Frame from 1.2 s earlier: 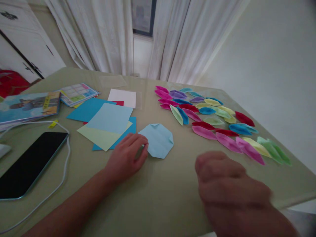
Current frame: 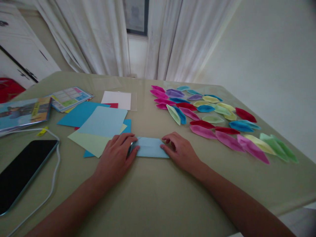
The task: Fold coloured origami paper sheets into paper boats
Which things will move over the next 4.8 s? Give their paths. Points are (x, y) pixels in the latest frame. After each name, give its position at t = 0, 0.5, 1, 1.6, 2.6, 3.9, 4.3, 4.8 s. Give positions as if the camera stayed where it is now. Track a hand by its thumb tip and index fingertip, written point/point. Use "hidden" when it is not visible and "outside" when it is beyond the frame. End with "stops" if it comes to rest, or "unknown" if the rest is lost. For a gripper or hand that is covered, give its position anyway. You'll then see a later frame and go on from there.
light blue folded origami paper: (150, 147) (150, 148) (150, 149) (150, 149) (150, 150) (152, 152) stops
left hand: (138, 146)/(137, 141) (141, 148)/(139, 142) (141, 147)/(138, 142) (139, 146)/(136, 144) (140, 147)/(138, 146) (141, 149)/(140, 151) stops
right hand: (162, 146)/(162, 141) (160, 147)/(161, 140) (160, 148)/(162, 141) (160, 148)/(161, 141) (160, 148)/(161, 141) (160, 149)/(161, 141) stops

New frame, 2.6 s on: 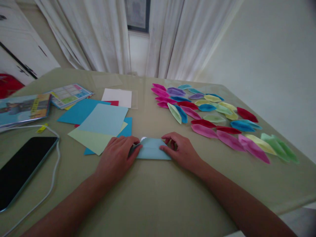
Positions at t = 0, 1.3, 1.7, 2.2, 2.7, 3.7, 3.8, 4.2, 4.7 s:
light blue folded origami paper: (151, 149) (152, 151) (152, 152) (152, 153) (155, 145) (155, 143) (156, 142) (164, 152) (166, 153)
left hand: (141, 146)/(138, 145) (142, 147)/(140, 150) (142, 147)/(138, 150) (141, 148)/(138, 149) (141, 141)/(141, 145) (143, 141)/(140, 143) (143, 140)/(140, 144) (153, 162)/(147, 165) (157, 163)/(149, 174)
right hand: (160, 147)/(161, 140) (161, 148)/(161, 140) (161, 148)/(161, 140) (160, 150)/(161, 142) (168, 140)/(171, 147) (171, 137)/(175, 149) (170, 137)/(174, 149) (177, 132)/(176, 139) (181, 131)/(170, 140)

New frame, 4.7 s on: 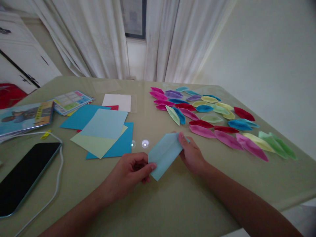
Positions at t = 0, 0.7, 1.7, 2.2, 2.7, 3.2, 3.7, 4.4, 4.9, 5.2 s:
light blue folded origami paper: (165, 154) (158, 140) (157, 148) (160, 149) (159, 150) (159, 150) (160, 149) (160, 148) (152, 147) (160, 140)
left hand: (156, 164)/(150, 175) (138, 144)/(143, 142) (149, 164)/(152, 164) (142, 167)/(151, 168) (145, 170)/(150, 169) (143, 168)/(152, 168) (144, 168)/(154, 166) (147, 169)/(154, 167) (130, 149)/(141, 148) (152, 167)/(156, 155)
right hand: (179, 132)/(169, 141) (173, 131)/(172, 128) (158, 166)/(156, 164) (158, 165)/(158, 165) (158, 162)/(158, 162) (159, 160)/(160, 161) (159, 160)/(160, 159) (162, 158)/(158, 156) (170, 147)/(165, 146) (162, 157)/(157, 156)

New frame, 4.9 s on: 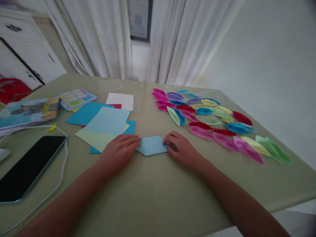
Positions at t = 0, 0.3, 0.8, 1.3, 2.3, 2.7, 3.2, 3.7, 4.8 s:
light blue folded origami paper: (152, 145) (160, 139) (149, 143) (150, 144) (149, 145) (148, 145) (148, 146) (149, 145) (150, 147)
left hand: (131, 146)/(142, 146) (152, 164)/(156, 153) (150, 162)/(152, 161) (152, 162)/(152, 158) (151, 161)/(151, 161) (150, 158)/(149, 159) (148, 158)/(151, 160) (148, 158)/(149, 158) (152, 162)/(153, 159)
right hand: (169, 146)/(165, 145) (162, 155)/(157, 155) (157, 165)/(154, 153) (159, 159)/(157, 159) (157, 162)/(156, 161) (157, 164)/(155, 162) (158, 166)/(157, 167) (158, 170)/(159, 169) (161, 159)/(159, 157)

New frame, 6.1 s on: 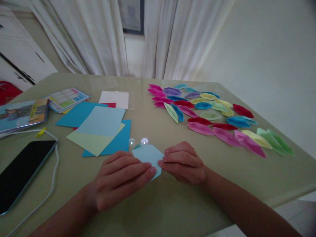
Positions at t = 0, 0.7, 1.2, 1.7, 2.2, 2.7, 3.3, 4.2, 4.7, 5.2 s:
light blue folded origami paper: (150, 160) (146, 151) (147, 150) (146, 150) (147, 150) (146, 150) (147, 150) (146, 150) (146, 150) (143, 155)
left hand: (143, 174)/(158, 175) (145, 165)/(152, 168) (145, 165)/(150, 170) (146, 161)/(150, 162) (146, 162)/(145, 163) (148, 161)/(145, 163) (147, 161)/(145, 161) (148, 162)/(147, 164) (146, 159)/(147, 161) (130, 144)/(133, 143)
right hand: (163, 166)/(160, 166) (158, 160)/(156, 161) (157, 170)/(158, 168) (153, 170)/(157, 168) (156, 167)/(155, 169) (156, 176)/(158, 173) (155, 178)/(159, 175) (161, 168)/(156, 170) (158, 174)/(152, 170) (157, 175)/(159, 174)

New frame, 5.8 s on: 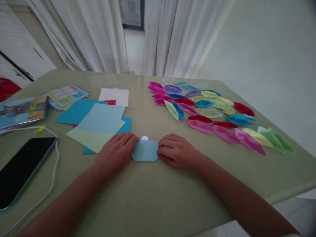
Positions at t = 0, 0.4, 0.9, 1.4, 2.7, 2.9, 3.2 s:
light blue folded origami paper: (145, 151) (147, 151) (148, 148) (152, 153) (167, 166) stops
left hand: (133, 143)/(137, 143) (138, 147)/(139, 146) (140, 147)/(139, 141) (140, 150)/(145, 140) (150, 160)/(154, 153) (149, 159)/(154, 156) (152, 160)/(149, 154)
right hand: (159, 155)/(159, 155) (155, 159)/(161, 156) (158, 151)/(157, 141) (156, 152)/(157, 139) (161, 157)/(162, 155) (162, 158)/(162, 153) (159, 165)/(161, 154)

